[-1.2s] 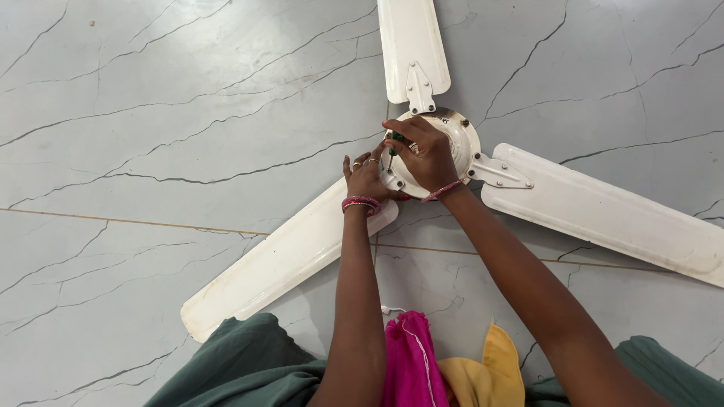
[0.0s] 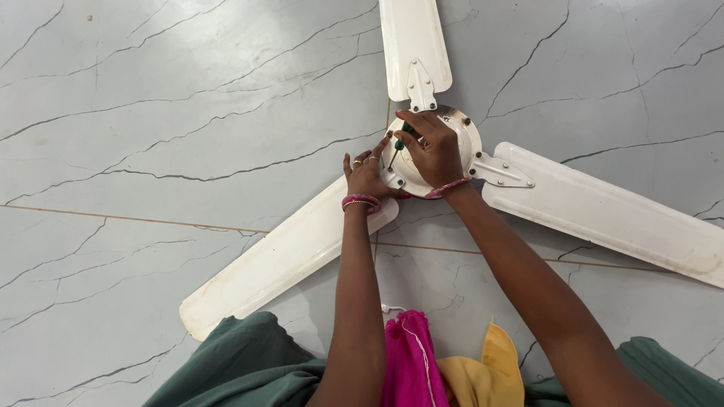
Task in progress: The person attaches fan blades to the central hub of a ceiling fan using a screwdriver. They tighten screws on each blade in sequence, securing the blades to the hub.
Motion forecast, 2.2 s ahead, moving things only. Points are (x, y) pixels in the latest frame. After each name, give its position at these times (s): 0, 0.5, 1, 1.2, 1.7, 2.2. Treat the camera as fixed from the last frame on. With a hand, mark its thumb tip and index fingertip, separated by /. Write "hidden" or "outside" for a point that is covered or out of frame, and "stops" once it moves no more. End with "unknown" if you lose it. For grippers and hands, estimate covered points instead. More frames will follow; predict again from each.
right hand: (396, 134)/(399, 113) (384, 142)/(384, 123) (391, 140)/(383, 117) (395, 138)/(384, 117) (395, 137)/(388, 112) (390, 138)/(386, 119)

